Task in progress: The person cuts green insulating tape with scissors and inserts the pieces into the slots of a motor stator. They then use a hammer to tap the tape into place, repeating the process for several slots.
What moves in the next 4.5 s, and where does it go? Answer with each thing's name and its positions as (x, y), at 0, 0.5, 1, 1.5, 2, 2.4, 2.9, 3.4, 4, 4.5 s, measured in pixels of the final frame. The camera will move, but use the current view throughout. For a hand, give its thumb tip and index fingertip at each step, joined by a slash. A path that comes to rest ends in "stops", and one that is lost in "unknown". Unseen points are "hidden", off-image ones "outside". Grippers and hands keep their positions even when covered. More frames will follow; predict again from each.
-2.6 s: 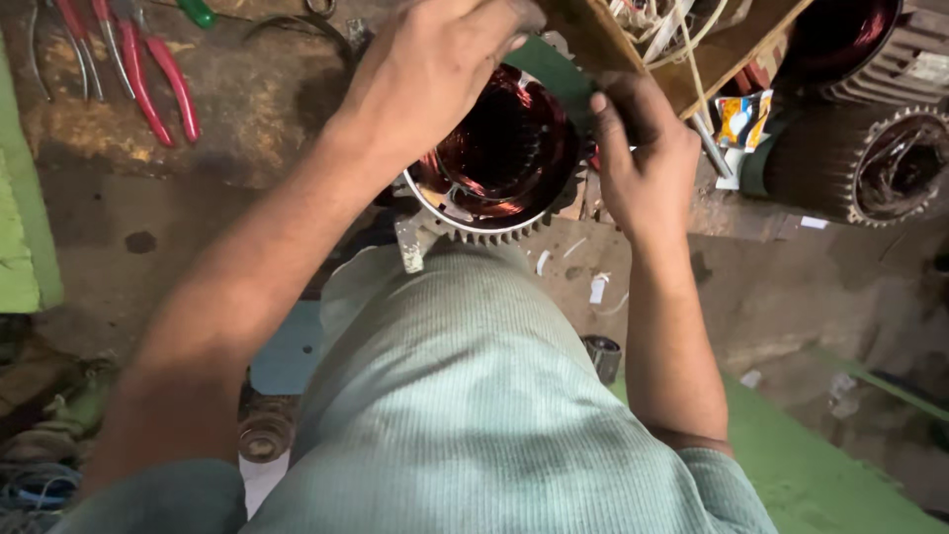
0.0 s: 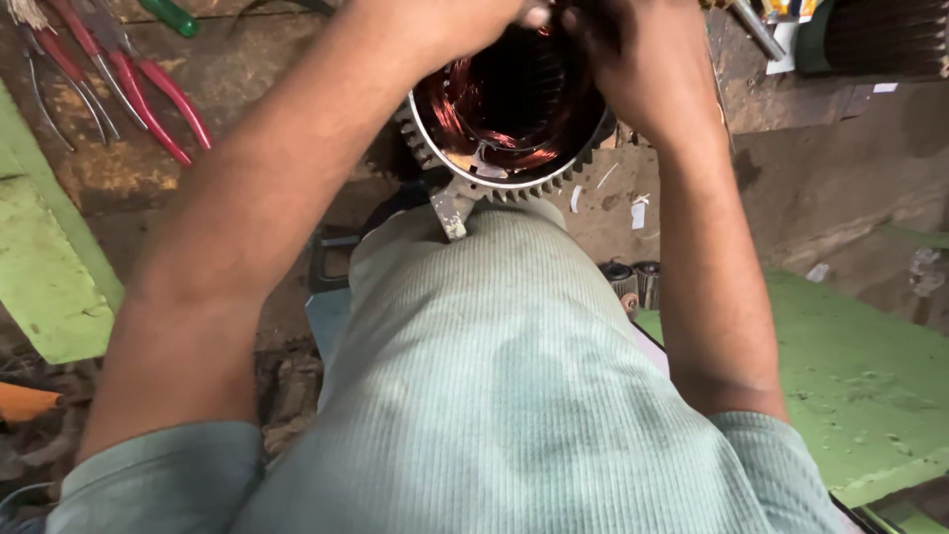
red-tipped hammer with metal handle: (758, 30) (758, 30) (758, 30) (784, 5) outside outside (687, 107) (635, 117) (627, 40) (610, 127)
right hand: (574, 19)/outside (572, 27)/(575, 17) (565, 21)/outside outside outside outside (721, 124)/(657, 113) (679, 131)/(603, 127) (660, 54)/(606, 65) (620, 100)/(592, 105)

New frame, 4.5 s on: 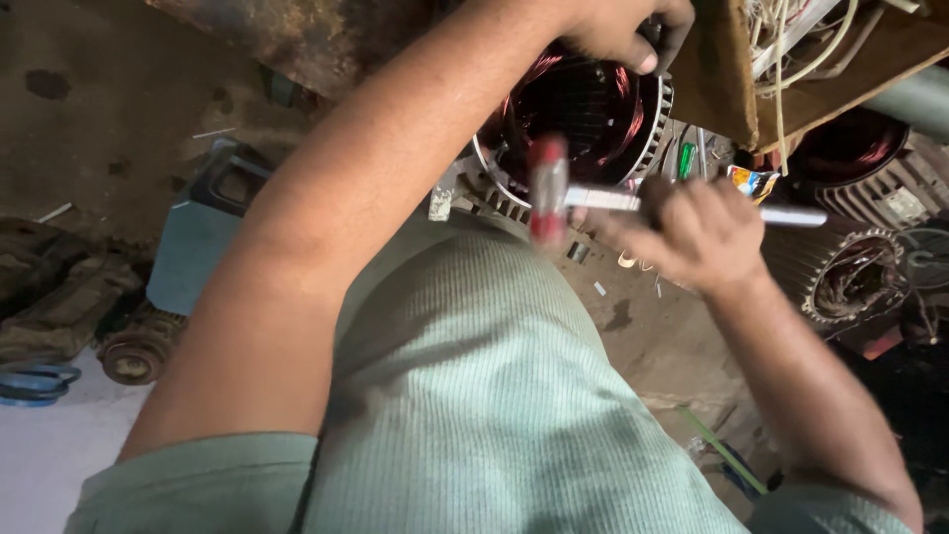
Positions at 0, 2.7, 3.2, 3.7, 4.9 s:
red-tipped hammer with metal handle: (608, 199) (625, 165) (627, 191) stops
green insulating strip with printed logo: (730, 244) (730, 244) (730, 244) hidden (553, 180)
left hand: (659, 73)/(672, 55) (765, 139)/(739, 89) (676, 144)/(690, 46) (508, 232)/(500, 83) (570, 221)/(577, 163)
right hand: (622, 184)/(608, 170) (630, 215)/(646, 190) (707, 229)/(737, 214) (744, 225)/(781, 198) (602, 287)/(640, 204)

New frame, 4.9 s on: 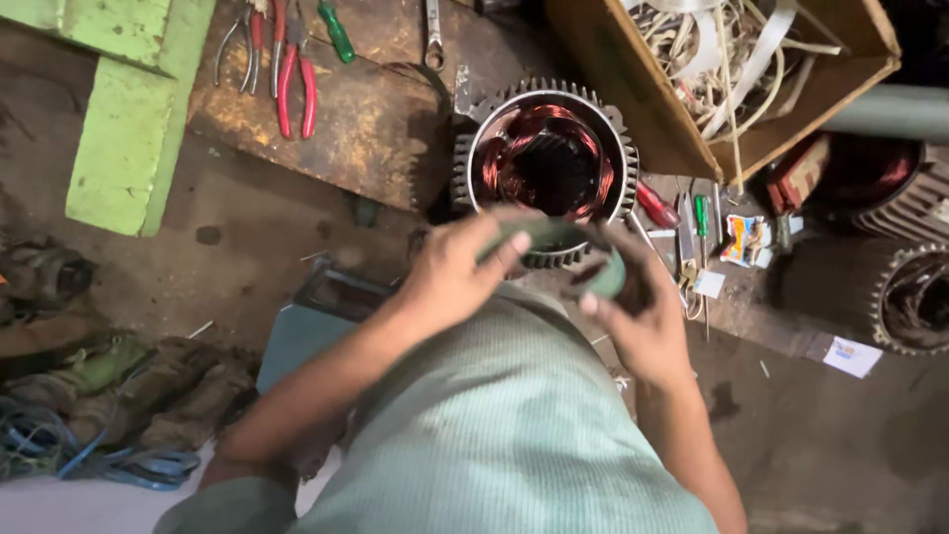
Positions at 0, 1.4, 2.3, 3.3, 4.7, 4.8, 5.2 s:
brass-handled scissors: (687, 264) (687, 264) (687, 264) (747, 300) (786, 303) (794, 307) (793, 308)
green insulating strip with printed logo: (571, 242) (607, 219) (739, 220) (786, 150) (814, 196) (808, 183) (814, 195)
left hand: (533, 244)/(532, 201) (584, 217)/(589, 186) (797, 206)/(782, 193) (849, 182)/(838, 161) (856, 239)/(861, 212) (859, 228)/(882, 200) (853, 233)/(890, 184)
right hand: (582, 300)/(606, 230) (704, 296)/(731, 286) (698, 304)/(700, 301) (718, 348)/(704, 342) (773, 348)/(725, 337) (792, 362)/(728, 331) (792, 364)/(733, 328)

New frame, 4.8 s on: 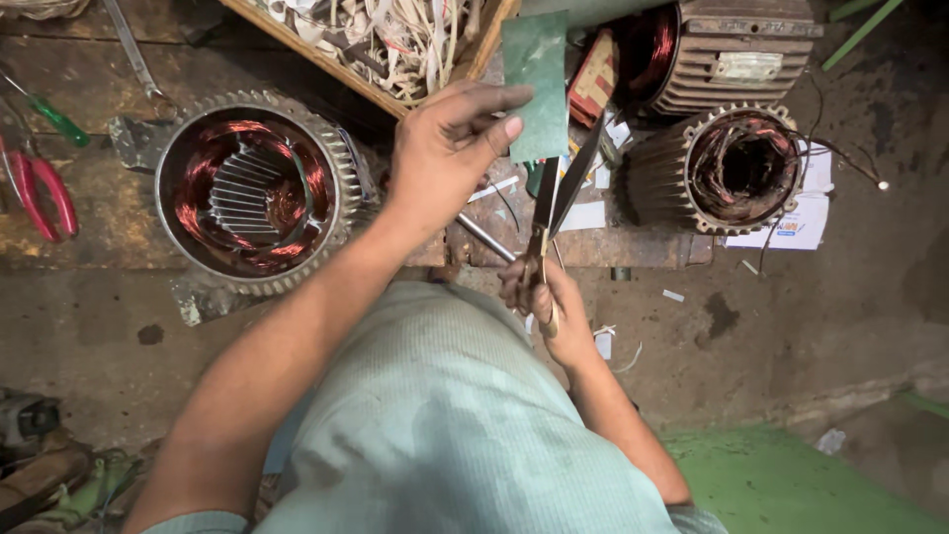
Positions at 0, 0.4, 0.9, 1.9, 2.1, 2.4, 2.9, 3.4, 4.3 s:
brass-handled scissors: (544, 230) (533, 233) (549, 219) (503, 247) (503, 247) (515, 246) (497, 236) (450, 200) (450, 200)
green insulating strip with printed logo: (535, 89) (543, 100) (546, 145) (480, 141) (479, 141) (502, 180) (473, 188) (321, 274) (101, 117)
curled green insulation offcut: (534, 178) (534, 178) (534, 178) (534, 178) (534, 178) (534, 178) (534, 178) (490, 181) (202, 164)
left hand: (520, 129)/(526, 90) (516, 137)/(513, 72) (518, 175)/(522, 112) (461, 160)/(454, 119) (459, 160)/(452, 111) (482, 199)/(479, 150) (466, 213)/(473, 171) (296, 287)/(298, 236) (8, 155)/outside
right hand: (541, 293)/(509, 275) (528, 297)/(503, 273) (537, 274)/(512, 264) (500, 320)/(489, 298) (488, 312)/(495, 308) (508, 307)/(492, 288) (492, 277)/(494, 285) (483, 217)/(491, 188) (143, 103)/(113, 85)

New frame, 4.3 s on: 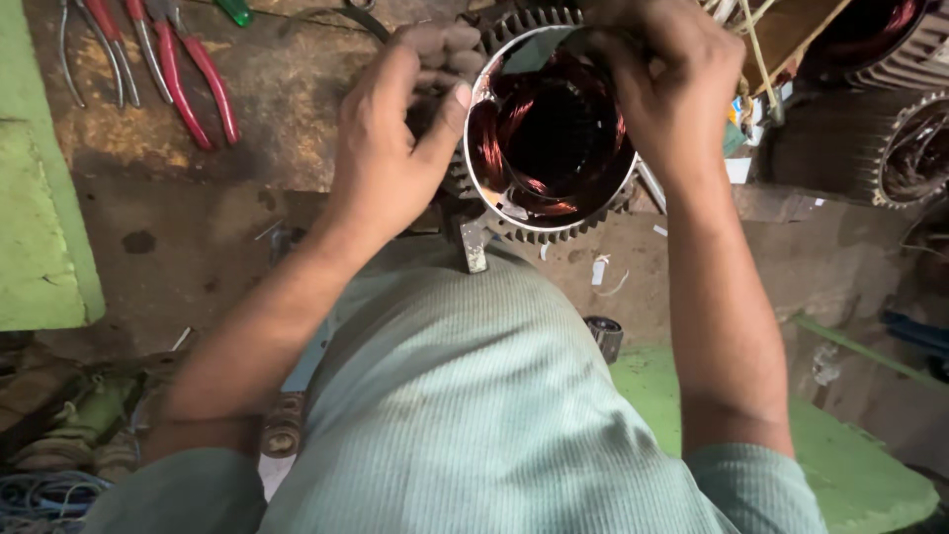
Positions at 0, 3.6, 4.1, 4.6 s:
left hand: (469, 87)/(464, 39) (529, 113)/(505, 83) (780, 119)/(726, 36) (772, 101)/(737, 37)
right hand: (608, 41)/(609, 20) (763, 29)/outside (656, 182)/(678, 146) (664, 176)/(676, 143)

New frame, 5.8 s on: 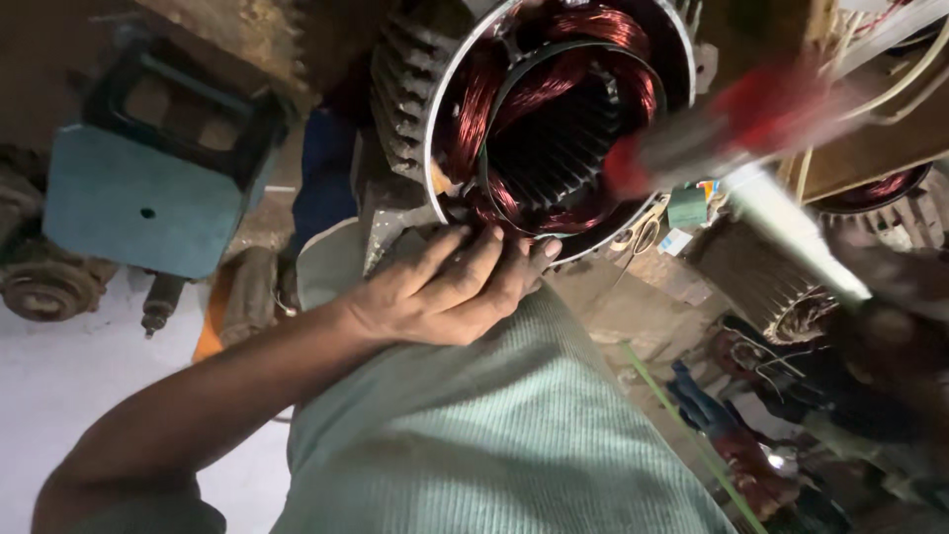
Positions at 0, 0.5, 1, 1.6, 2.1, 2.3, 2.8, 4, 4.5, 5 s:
red-tipped hammer with metal handle: (771, 208) (729, 212) (644, 204) (745, 208) (645, 204) (686, 182) (775, 168) (634, 204) (660, 168) (547, 224)
left hand: (523, 279)/(542, 239) (522, 273)/(545, 238) (524, 279)/(546, 241) (520, 281)/(537, 235) (523, 280)/(538, 235) (522, 277)/(531, 235) (514, 263)/(526, 239) (577, 168)/(581, 42) (478, 219)/(556, 72) (522, 221)/(541, 65)
right hand: (795, 344)/(761, 292) (789, 321)/(754, 269) (761, 325)/(738, 289) (791, 338)/(768, 300) (754, 328)/(733, 280) (777, 325)/(759, 272) (779, 300)/(765, 236) (656, 314)/(673, 249) (630, 287)/(637, 251) (607, 327)/(610, 276)

